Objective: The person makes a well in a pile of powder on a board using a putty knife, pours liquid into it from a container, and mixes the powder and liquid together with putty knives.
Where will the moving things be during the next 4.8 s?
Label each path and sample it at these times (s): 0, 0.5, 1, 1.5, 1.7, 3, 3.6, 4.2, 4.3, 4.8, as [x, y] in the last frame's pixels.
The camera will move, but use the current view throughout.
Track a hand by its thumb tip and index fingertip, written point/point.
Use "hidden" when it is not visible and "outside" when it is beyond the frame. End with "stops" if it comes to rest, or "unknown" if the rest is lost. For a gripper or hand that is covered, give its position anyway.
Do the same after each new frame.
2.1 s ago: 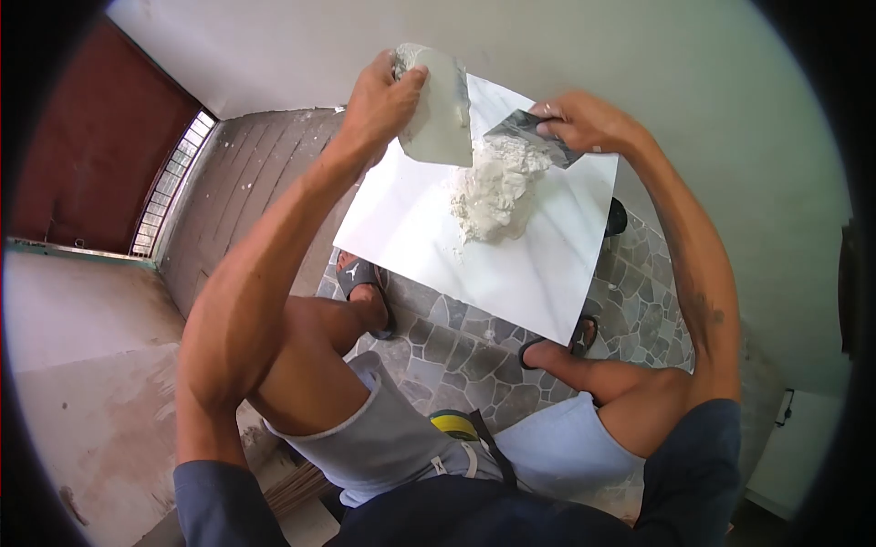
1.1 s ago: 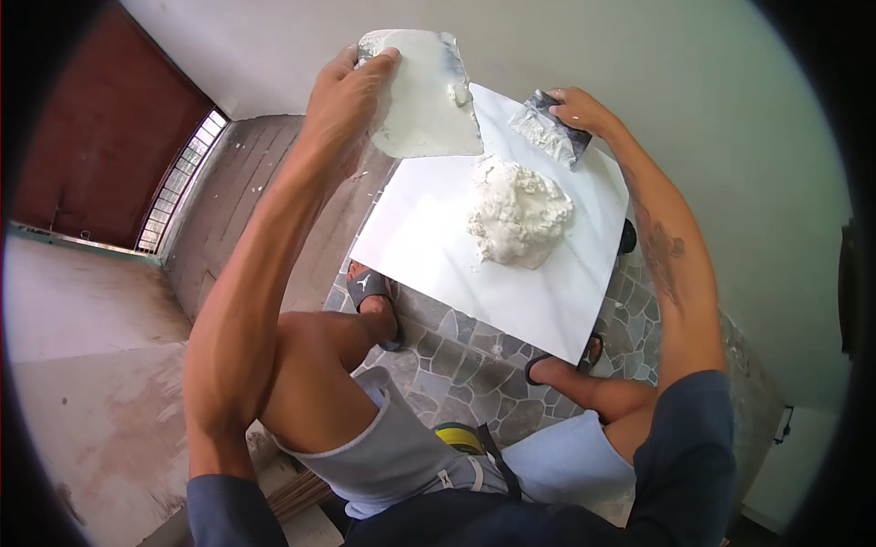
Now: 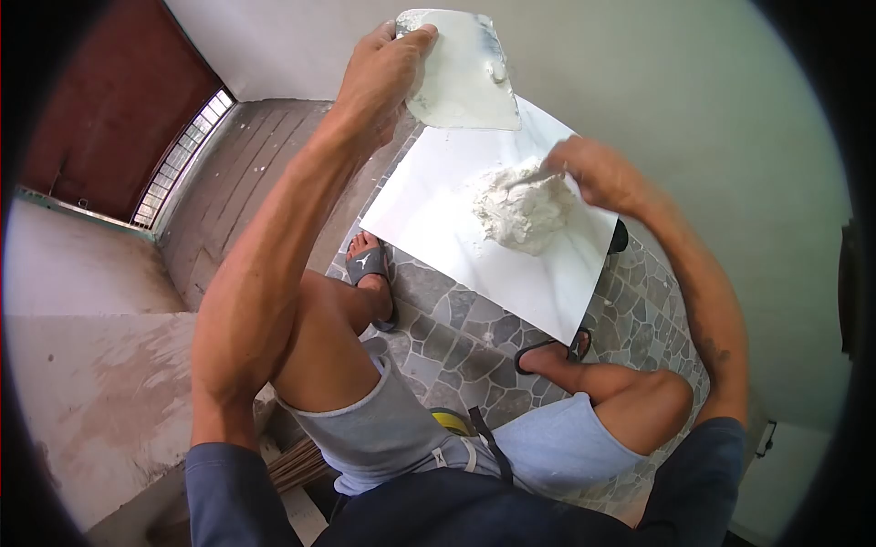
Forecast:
plaster-coated wide putty knife: [460, 71] [436, 63] [439, 67] [469, 84] [470, 84] [512, 145] [563, 192] [559, 196] [557, 187] [570, 167]
dark steel putty knife: [527, 176] [485, 128] [491, 186] [574, 146] [569, 137] [612, 234] [572, 226] [598, 216] [600, 243] [519, 270]
left hand: [433, 31]/[434, 37] [389, 19]/[400, 32] [389, 27]/[397, 38] [450, 40]/[451, 48] [454, 46]/[451, 53] [517, 113]/[512, 105] [574, 167]/[566, 149] [569, 170]/[564, 158] [570, 161]/[564, 139] [576, 159]/[584, 136]
right hand: [570, 175]/[545, 165] [468, 93]/[455, 85] [516, 164]/[495, 168] [596, 138]/[578, 125] [573, 117]/[566, 102] [632, 228]/[629, 231] [590, 211]/[584, 211] [622, 214]/[612, 212] [622, 241]/[613, 237] [542, 268]/[536, 261]

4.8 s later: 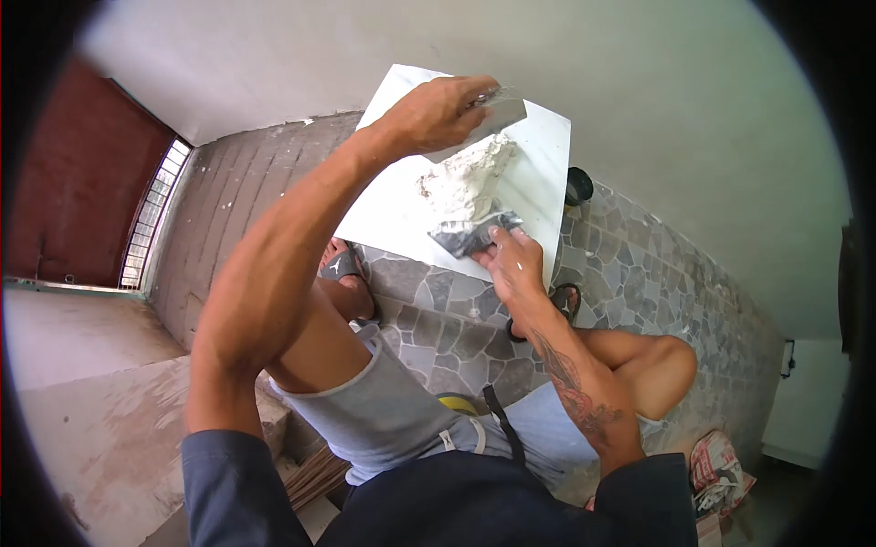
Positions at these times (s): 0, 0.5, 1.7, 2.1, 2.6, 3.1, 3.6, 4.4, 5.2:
plaster-coated wide putty knife: [486, 120] [497, 132] [464, 123] [452, 107] [470, 122] [469, 136] [493, 146] [492, 109] [436, 113]
dark steel putty knife: [472, 234] [483, 175] [489, 144] [540, 136] [545, 136] [512, 135] [497, 127] [511, 131] [538, 148]
left hand: [489, 110]/[493, 88] [501, 127]/[508, 105] [460, 90]/[447, 87] [444, 105]/[434, 89] [435, 120]/[444, 111] [436, 133]/[444, 124] [454, 145]/[459, 134] [486, 107]/[483, 94] [427, 72]/[418, 76]
right hand: [493, 226]/[488, 222] [507, 160]/[499, 158] [494, 159]/[498, 150] [565, 137]/[565, 137] [583, 149]/[575, 132] [554, 138]/[542, 125] [537, 140]/[518, 124] [545, 139]/[532, 125] [574, 149]/[563, 138]

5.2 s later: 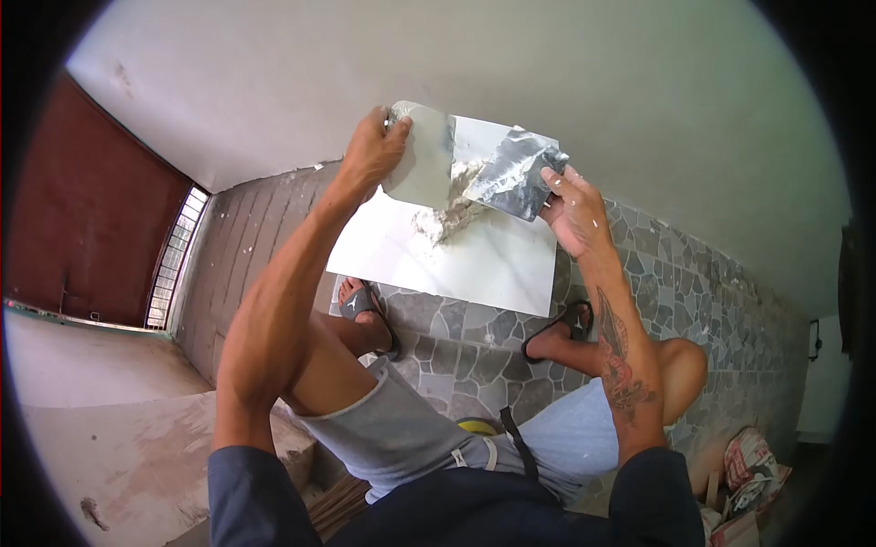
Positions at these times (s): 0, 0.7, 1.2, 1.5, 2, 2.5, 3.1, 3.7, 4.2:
plaster-coated wide putty knife: [422, 155] [437, 154] [440, 156] [439, 155] [411, 151] [443, 153] [424, 134] [443, 140] [429, 138]
dark steel putty knife: [516, 174] [493, 136] [505, 165] [500, 169] [525, 167] [500, 136] [506, 154] [498, 166] [517, 127]
left hand: [408, 118]/[402, 122] [422, 131]/[431, 147] [437, 118]/[444, 134] [434, 117]/[442, 131] [403, 127]/[403, 144] [432, 131]/[445, 145] [398, 107]/[416, 123] [416, 114]/[433, 129] [400, 116]/[416, 131]
right hand: [548, 170]/[539, 160] [515, 165]/[506, 133] [531, 167]/[519, 155] [529, 171]/[513, 153] [557, 172]/[542, 152] [510, 190]/[501, 126] [529, 188]/[520, 149] [508, 204]/[498, 147] [536, 173]/[529, 114]

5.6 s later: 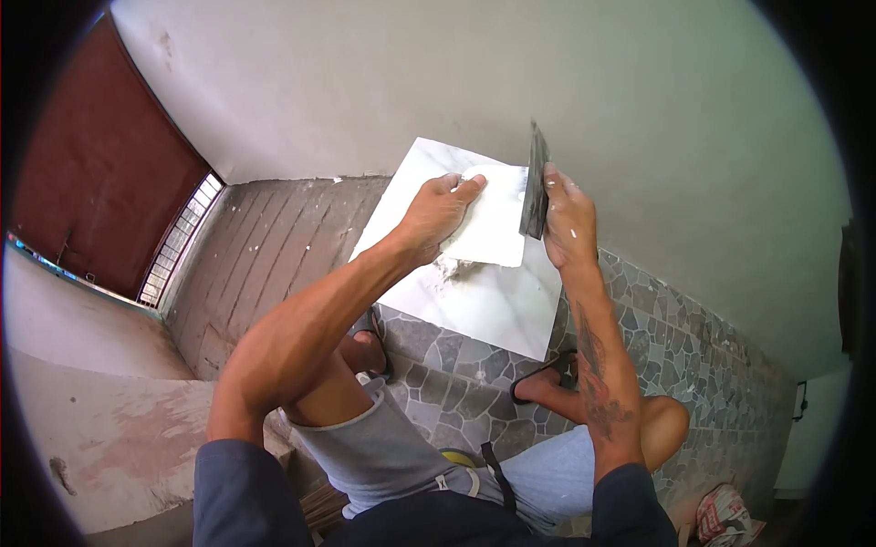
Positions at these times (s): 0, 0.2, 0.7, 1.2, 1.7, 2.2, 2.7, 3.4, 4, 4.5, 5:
plaster-coated wide putty knife: [487, 215] [480, 218] [458, 185] [466, 188] [463, 191] [453, 191] [457, 196] [475, 176] [456, 148] [438, 151] [505, 190]
dark steel putty knife: [535, 181] [522, 203] [540, 248] [575, 175] [518, 212] [496, 195] [516, 195] [529, 146] [488, 199] [522, 202] [529, 201]
left hand: [481, 175]/[489, 191] [475, 175]/[480, 190] [444, 152]/[451, 166] [449, 163]/[457, 179] [452, 162]/[463, 181] [451, 158]/[457, 173] [463, 159]/[476, 179] [464, 132]/[458, 135] [441, 110]/[433, 110] [422, 115]/[408, 120] [507, 163]/[487, 153]
right hand: [548, 169]/[534, 170] [530, 186]/[534, 188] [550, 228]/[558, 212] [580, 208]/[582, 187] [550, 242]/[529, 208] [538, 231]/[516, 187] [540, 240]/[531, 193] [574, 177]/[548, 144] [533, 217]/[500, 199] [540, 213]/[538, 200] [538, 196]/[546, 189]

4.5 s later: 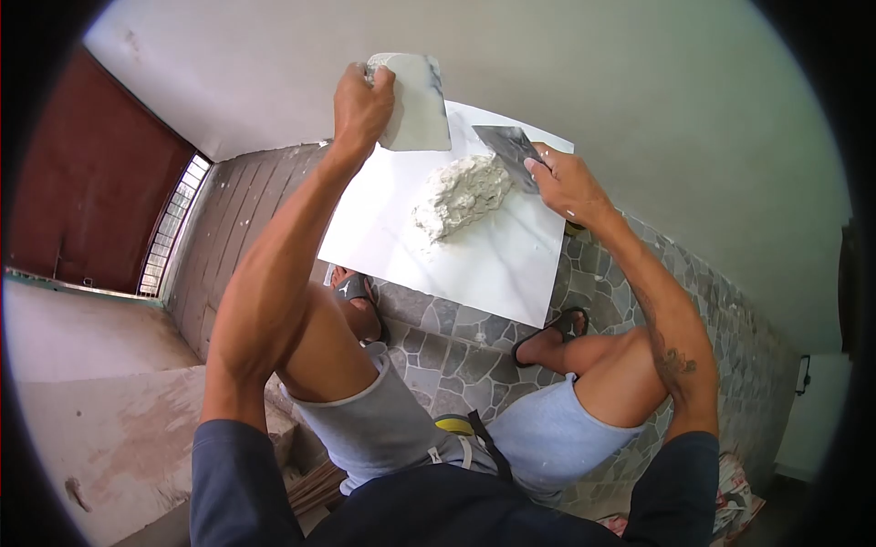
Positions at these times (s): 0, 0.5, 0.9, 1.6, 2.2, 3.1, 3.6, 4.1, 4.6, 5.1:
plaster-coated wide putty knife: [411, 103] [488, 141] [491, 148] [492, 137] [470, 112] [462, 137] [469, 131] [407, 119] [384, 99] [400, 112]
dark steel putty knife: [511, 153] [519, 153] [559, 141] [558, 146] [520, 142] [520, 142] [554, 153] [585, 158] [432, 255] [408, 291]
left hand: [388, 65]/[376, 73] [488, 110]/[465, 100] [492, 124]/[476, 104] [454, 145]/[476, 136] [441, 110]/[448, 90] [462, 121]/[468, 105] [463, 122]/[469, 106] [395, 85]/[391, 76] [348, 103]/[345, 103] [358, 76]/[378, 95]
right hand: [531, 165]/[530, 150] [529, 147]/[538, 138] [573, 134]/[582, 120] [599, 160]/[579, 139] [556, 155]/[530, 139] [569, 158]/[543, 140] [571, 143]/[569, 130] [603, 145]/[587, 140] [459, 280]/[440, 258] [428, 311]/[418, 289]

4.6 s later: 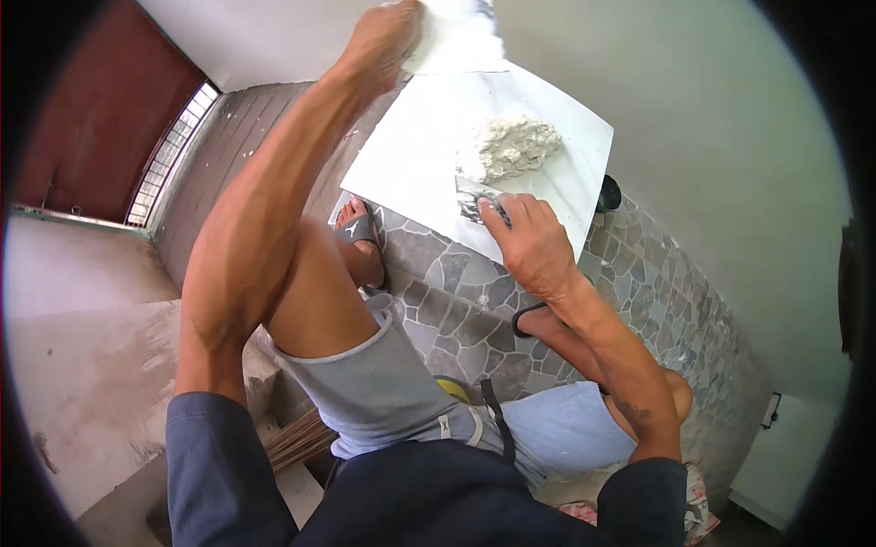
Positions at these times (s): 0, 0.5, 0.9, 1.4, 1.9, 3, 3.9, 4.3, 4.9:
plaster-coated wide putty knife: [456, 33] [485, 44] [447, 26] [416, 38] [403, 58] [435, 92] [503, 103] [544, 117] [494, 102]
dark steel putty knife: [479, 200] [443, 234] [473, 171] [401, 164] [489, 148] [532, 203] [529, 217] [526, 163] [606, 172]
left hand: [419, 26]/[410, 28] outside/[461, 24] outside outside/[360, 10] [361, 15]/[351, 25] [437, 57]/[428, 58] [515, 85]/[520, 52] [537, 114]/[549, 85] [503, 72]/[492, 47]
right hand: [503, 231]/[489, 204] [461, 259]/[455, 234] [504, 157]/[472, 155] [413, 217]/[425, 211] [508, 157]/[510, 160] [544, 225]/[537, 206] [548, 214]/[547, 205] [549, 152]/[543, 148] [614, 159]/[612, 159]

